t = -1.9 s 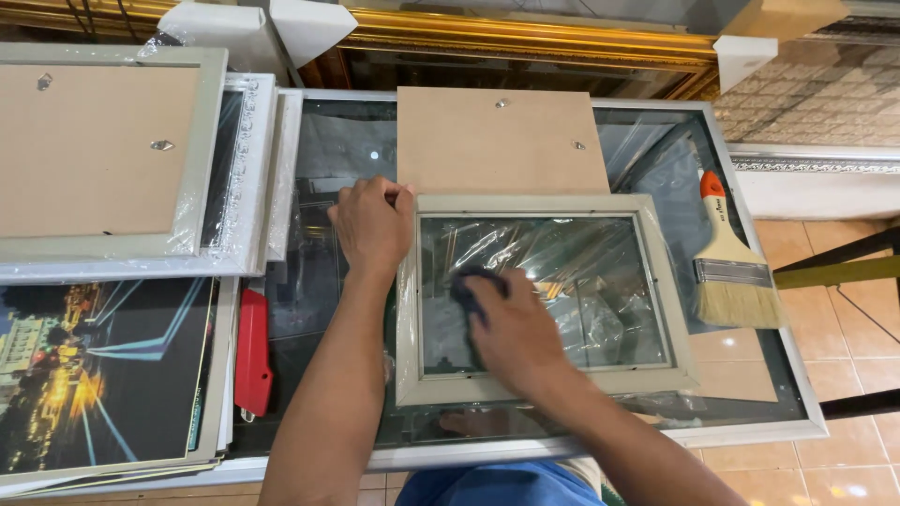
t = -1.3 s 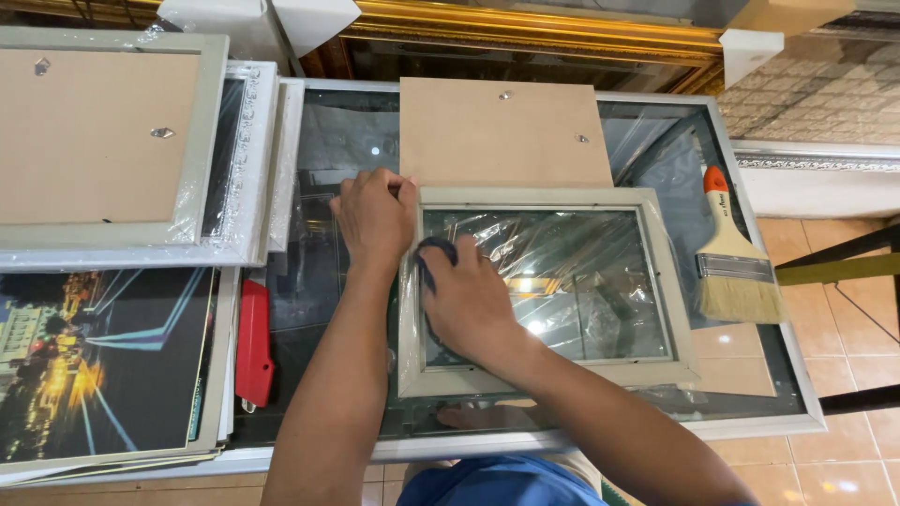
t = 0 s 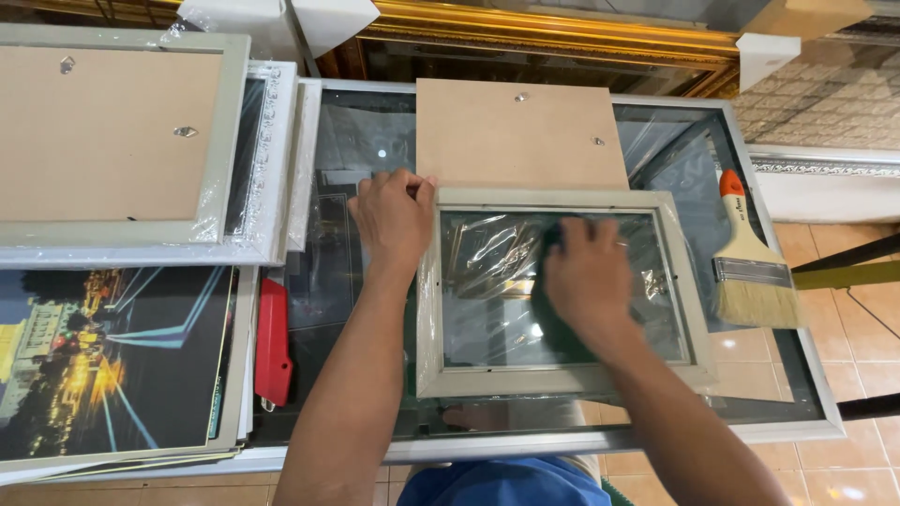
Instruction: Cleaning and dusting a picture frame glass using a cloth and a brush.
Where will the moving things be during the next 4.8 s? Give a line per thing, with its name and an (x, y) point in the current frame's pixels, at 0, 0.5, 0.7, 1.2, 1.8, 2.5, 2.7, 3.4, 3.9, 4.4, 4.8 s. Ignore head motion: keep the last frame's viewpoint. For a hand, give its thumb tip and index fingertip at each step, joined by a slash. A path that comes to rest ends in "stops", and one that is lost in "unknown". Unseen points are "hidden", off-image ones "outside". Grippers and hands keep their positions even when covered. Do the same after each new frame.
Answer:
dark blue cloth: (579, 233) (625, 225) (618, 224) (452, 212) (476, 317) (559, 231) (656, 244) (668, 362) (460, 329) (631, 336) (485, 327)
right hand: (558, 252)/(565, 228) (627, 238)/(630, 219) (613, 236)/(619, 219) (455, 237)/(450, 216) (480, 333)/(456, 313) (571, 247)/(564, 232) (651, 233)/(646, 225) (690, 372)/(670, 365) (492, 386)/(471, 362) (642, 351)/(635, 350) (500, 344)/(491, 337)

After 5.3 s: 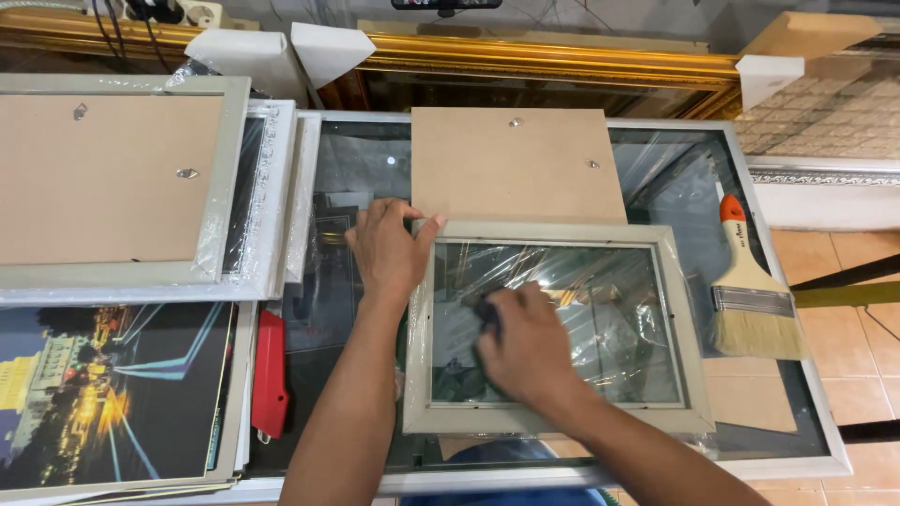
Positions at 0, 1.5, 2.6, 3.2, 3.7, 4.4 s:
dark blue cloth: (491, 313) (443, 252) (449, 377) (616, 269) (453, 247) (443, 257)
right hand: (489, 334)/(492, 302) (439, 274)/(445, 251) (470, 400)/(450, 388) (614, 284)/(618, 265) (446, 268)/(452, 248) (438, 279)/(445, 258)

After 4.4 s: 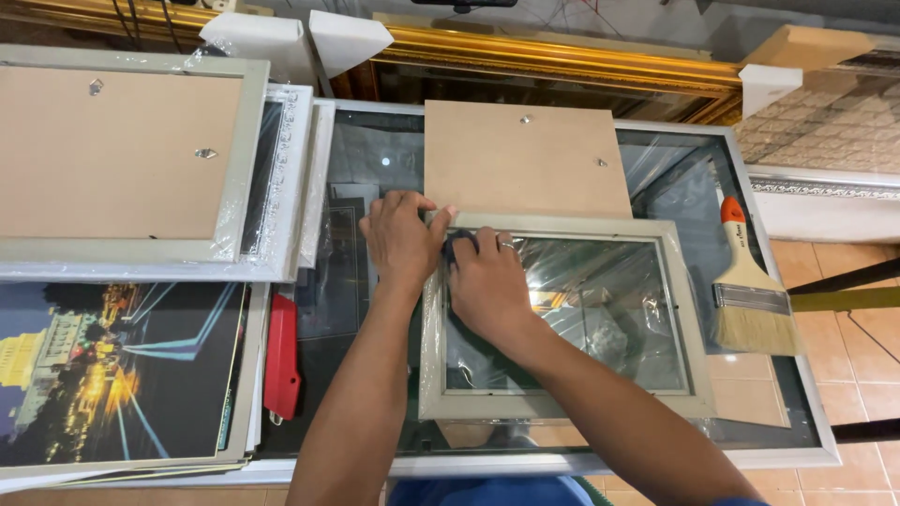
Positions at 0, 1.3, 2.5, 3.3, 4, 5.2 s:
dark blue cloth: (458, 247) (520, 292) (586, 290) (481, 260) (562, 262) hidden
left hand: (452, 214)/(430, 215) (450, 212)/(429, 213) (599, 316)/(583, 250) (485, 260)/(475, 232) (604, 281)/(595, 252) (627, 284)/(621, 266)
right hand: (453, 270)/(460, 249) (511, 318)/(514, 289) (597, 286)/(589, 263) (607, 259)/(612, 229) (654, 243)/(647, 220) (663, 244)/(649, 215)

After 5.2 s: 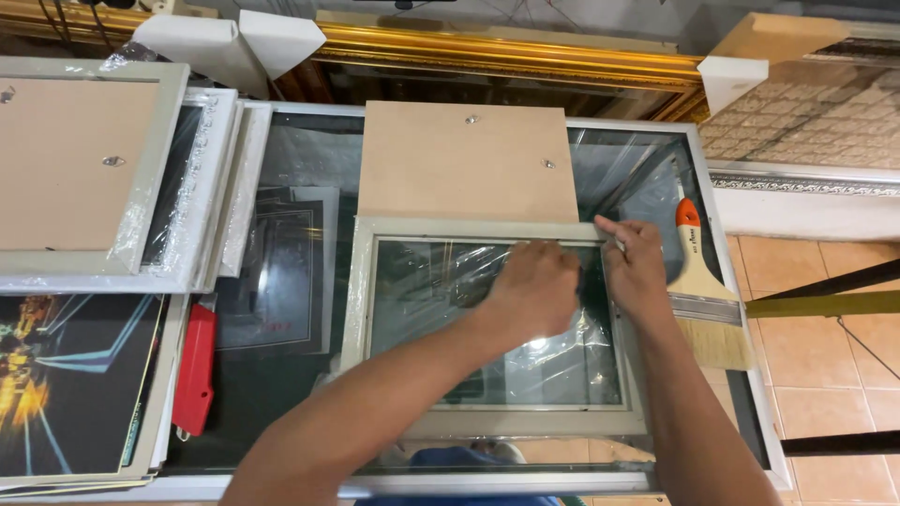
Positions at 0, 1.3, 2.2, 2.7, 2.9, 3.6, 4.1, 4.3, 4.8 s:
dark blue cloth: hidden hidden (574, 288) (504, 302) (515, 299) (557, 289) (586, 282) (553, 381) (467, 373)
left hand: (565, 290)/(562, 271) (553, 300)/(537, 268) (562, 311)/(554, 278) (488, 323)/(492, 295) (587, 294)/(585, 277) (453, 282)/(442, 269) (571, 285)/(571, 277) (524, 386)/(553, 375) (458, 370)/(473, 375)

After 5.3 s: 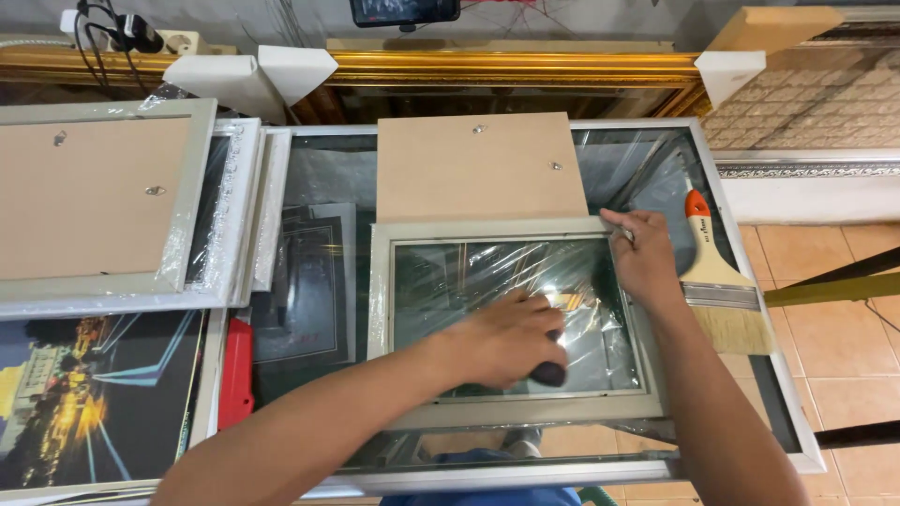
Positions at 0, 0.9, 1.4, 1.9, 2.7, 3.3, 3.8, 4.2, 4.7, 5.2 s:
dark blue cloth: (548, 368) (521, 271) hidden hidden (610, 273) (447, 368) (618, 334) (431, 350) (604, 287) hidden
left hand: (515, 366)/(551, 366) (517, 304)/(541, 257) (558, 293)/(546, 269) (408, 287)/(391, 265) (596, 286)/(590, 272) (409, 366)/(459, 369) (592, 331)/(623, 338) (414, 351)/(432, 361) (598, 290)/(616, 285) (505, 289)/(482, 274)

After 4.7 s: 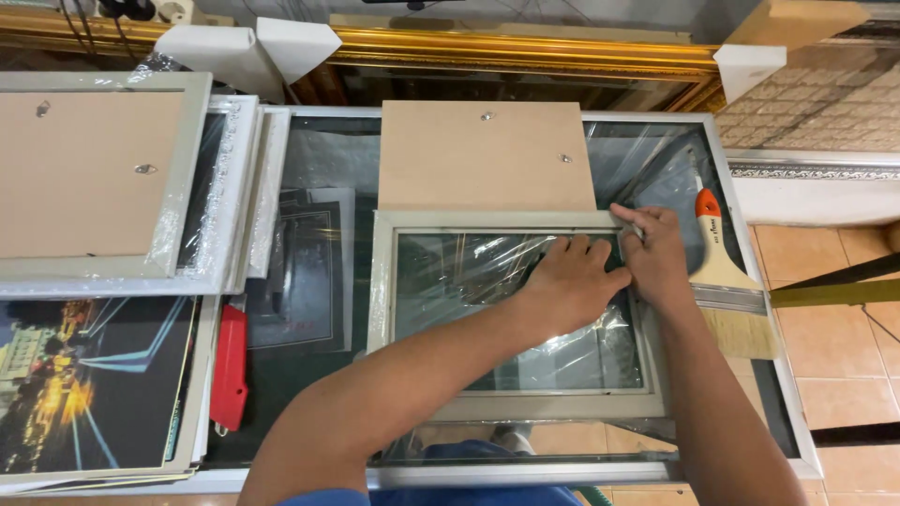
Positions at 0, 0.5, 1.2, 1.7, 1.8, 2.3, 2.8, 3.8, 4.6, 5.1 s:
dark blue cloth: (607, 280) hidden hidden hidden hidden hidden hidden hidden (635, 334) (430, 362)
left hand: (602, 282)/(620, 278) (507, 279)/(484, 262) (415, 261)/(401, 252) (626, 260)/(615, 248) (611, 260)/(601, 247) (455, 267)/(439, 254) (610, 275)/(605, 275) (616, 314)/(602, 290) (621, 331)/(621, 339) (420, 356)/(418, 365)

